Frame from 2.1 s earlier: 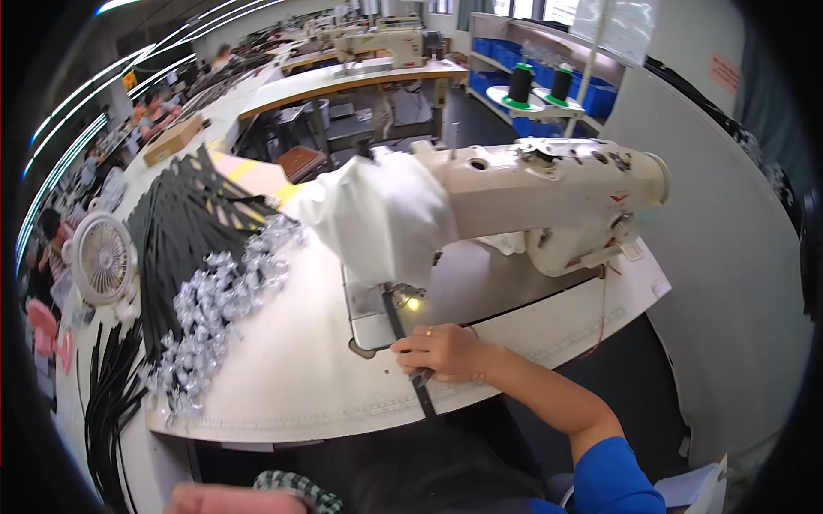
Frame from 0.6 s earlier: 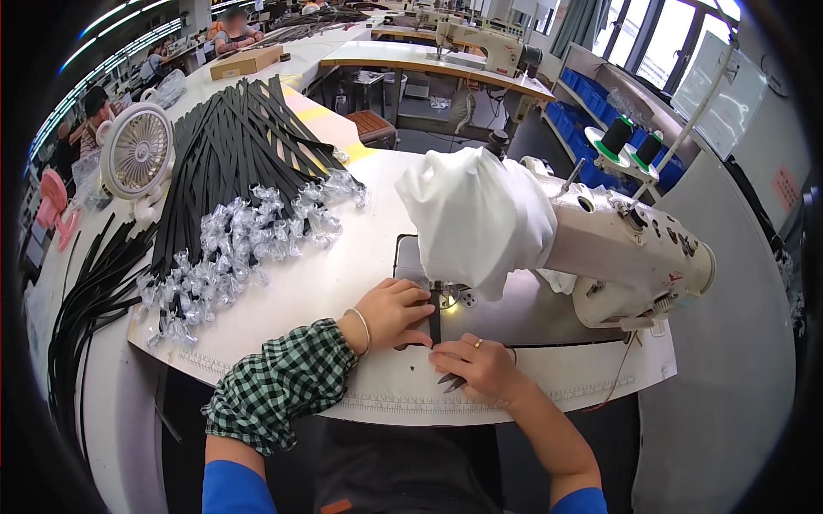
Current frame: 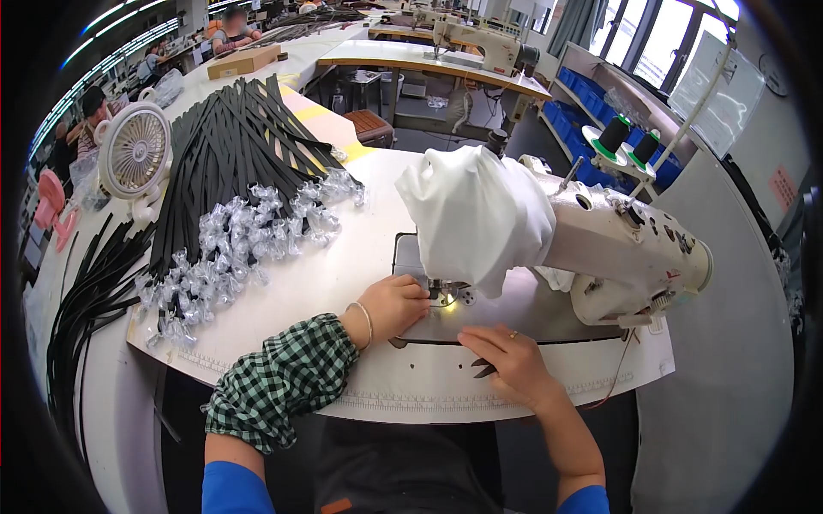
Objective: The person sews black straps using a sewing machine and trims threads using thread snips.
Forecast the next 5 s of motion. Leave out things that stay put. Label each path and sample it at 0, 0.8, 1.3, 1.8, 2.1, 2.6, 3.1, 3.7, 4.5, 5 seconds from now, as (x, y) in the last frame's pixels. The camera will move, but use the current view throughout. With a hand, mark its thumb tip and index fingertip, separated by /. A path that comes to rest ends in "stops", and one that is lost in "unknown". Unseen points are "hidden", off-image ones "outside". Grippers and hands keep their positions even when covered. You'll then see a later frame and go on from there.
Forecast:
black strap with clasp: (435, 290) hidden hidden (371, 221) (372, 222) (369, 222) (367, 225) (366, 228) (379, 292) (390, 322)
thread snips on red cord: (486, 368) (697, 306) hidden hidden hidden hidden hidden hidden hidden (516, 376)
left hand: (424, 313)/(427, 304) (424, 273)/(437, 262) (424, 273)/(434, 264) (423, 295)/(420, 287) (425, 294)/(424, 288) (423, 292)/(424, 284) (422, 289)/(423, 281) (421, 286)/(425, 277) (438, 347)/(440, 337) (429, 374)/(437, 357)
right hand: (491, 358)/(468, 338) (693, 283)/(696, 270) (708, 276)/(700, 279) (705, 279)/(697, 286) (696, 293)/(684, 288) (704, 280)/(696, 283) (708, 280)/(701, 283) (706, 272)/(700, 276) (702, 299)/(694, 297) (508, 359)/(507, 350)

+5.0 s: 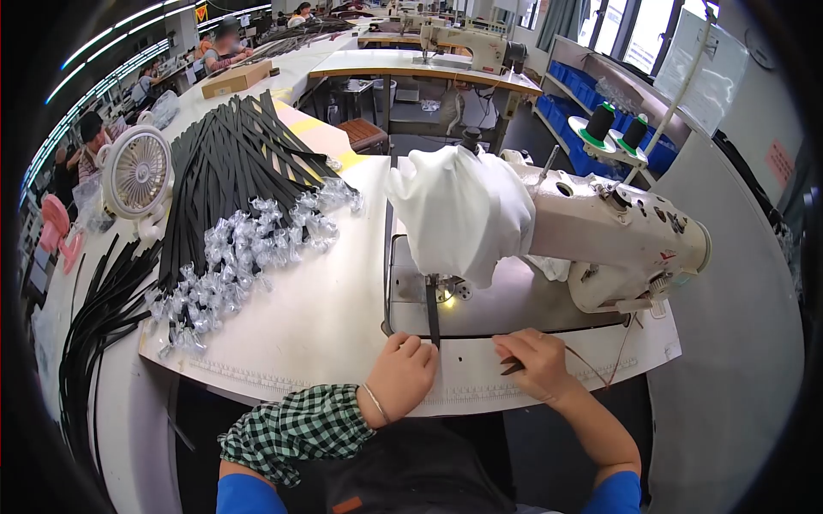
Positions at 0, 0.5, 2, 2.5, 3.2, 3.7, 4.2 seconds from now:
black strap with clasp: (388, 319) (439, 388) (429, 323) stops
black strap with clasp: hidden hidden (258, 161) (248, 155) (201, 384) (261, 477) (307, 427)
thread snips on red cord: (513, 365) (452, 364) (453, 386) stops
left hand: (429, 367)/(435, 351) (421, 461)/(436, 437) (295, 205)/(307, 192) (288, 199)/(287, 190) (288, 440)/(291, 426) (340, 470)/(351, 453) (343, 365)/(357, 345)
right hand: (505, 349)/(502, 340) (436, 362)/(429, 346) (441, 373)/(428, 368) (441, 371)/(430, 366) (440, 372)/(431, 363) stops

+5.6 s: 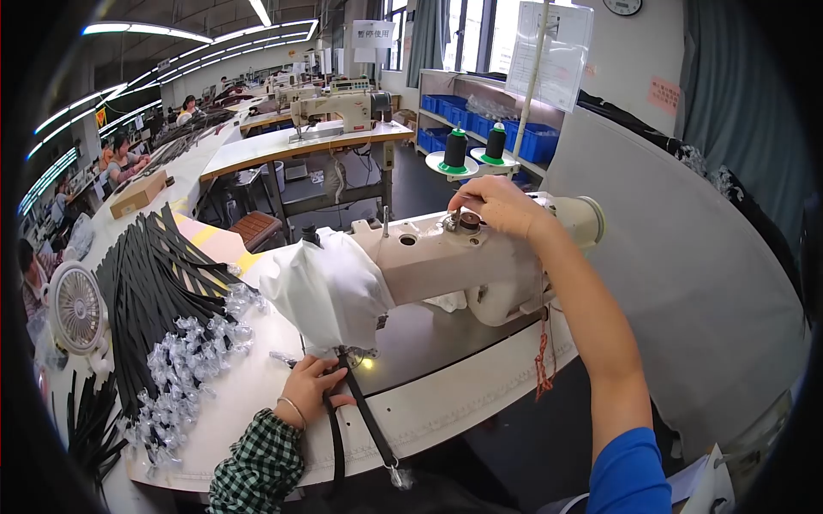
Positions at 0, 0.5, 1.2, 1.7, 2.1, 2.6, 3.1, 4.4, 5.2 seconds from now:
black strap with clasp: (363, 405) (355, 391) (347, 371) (341, 359) stops
black strap with clasp: (338, 463) (338, 461) (344, 455) (360, 451) stops
thread snips on red cord: hidden (477, 215) (508, 207) (502, 324) hidden hidden hidden hidden hidden
left hand: (351, 401)/(342, 374) (351, 401)/(341, 374) (339, 384)/(345, 373) (347, 386)/(346, 368) (342, 381)/(346, 367) stops
right hand: (465, 205)/(451, 207) (481, 219)/(457, 208) (499, 212)/(472, 190) (510, 314)/(481, 294) (554, 252)/(552, 236) (603, 207)/(602, 215) (606, 227)/(601, 232) (608, 216)/(608, 221) (605, 220)/(603, 226)

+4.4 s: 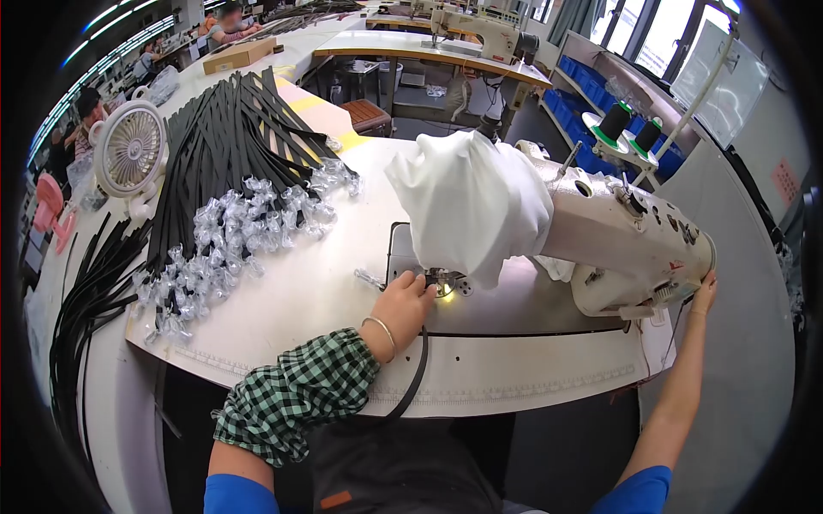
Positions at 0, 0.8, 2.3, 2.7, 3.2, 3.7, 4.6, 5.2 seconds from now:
black strap with clasp: (430, 278) (431, 277) (429, 276) (431, 276) (427, 277) (410, 223) hidden hidden
black strap with clasp: (411, 393) (411, 393) (411, 393) (411, 393) (411, 393) (383, 386) (386, 386) (409, 385)
left hand: (417, 306)/(431, 286) (419, 304)/(431, 285) (421, 306)/(432, 286) (425, 300)/(429, 288) (412, 302)/(427, 284) (404, 240)/(410, 232) (391, 319)/(410, 303) (419, 311)/(433, 294)
right hand: (713, 266)/(707, 270) (709, 267)/(703, 271) (709, 271)/(701, 272) (712, 264)/(705, 267) (708, 279)/(698, 273) (713, 262)/(706, 264) (715, 252)/(713, 255) (713, 241)/(708, 252)

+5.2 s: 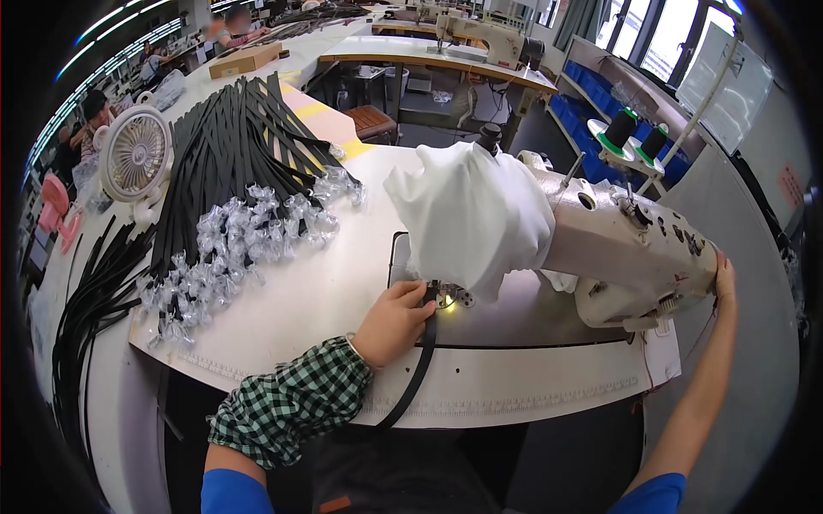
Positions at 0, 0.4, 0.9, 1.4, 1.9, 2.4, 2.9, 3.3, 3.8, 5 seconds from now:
right hand: (719, 249)/(714, 260) (718, 269)/(711, 276) (716, 282)/(708, 280) (713, 287)/(703, 283) (710, 285)/(701, 286) (710, 287)/(703, 284) (719, 249)/(719, 252) (721, 251)/(721, 255) (715, 282)/(706, 280) (531, 350)/(529, 337)

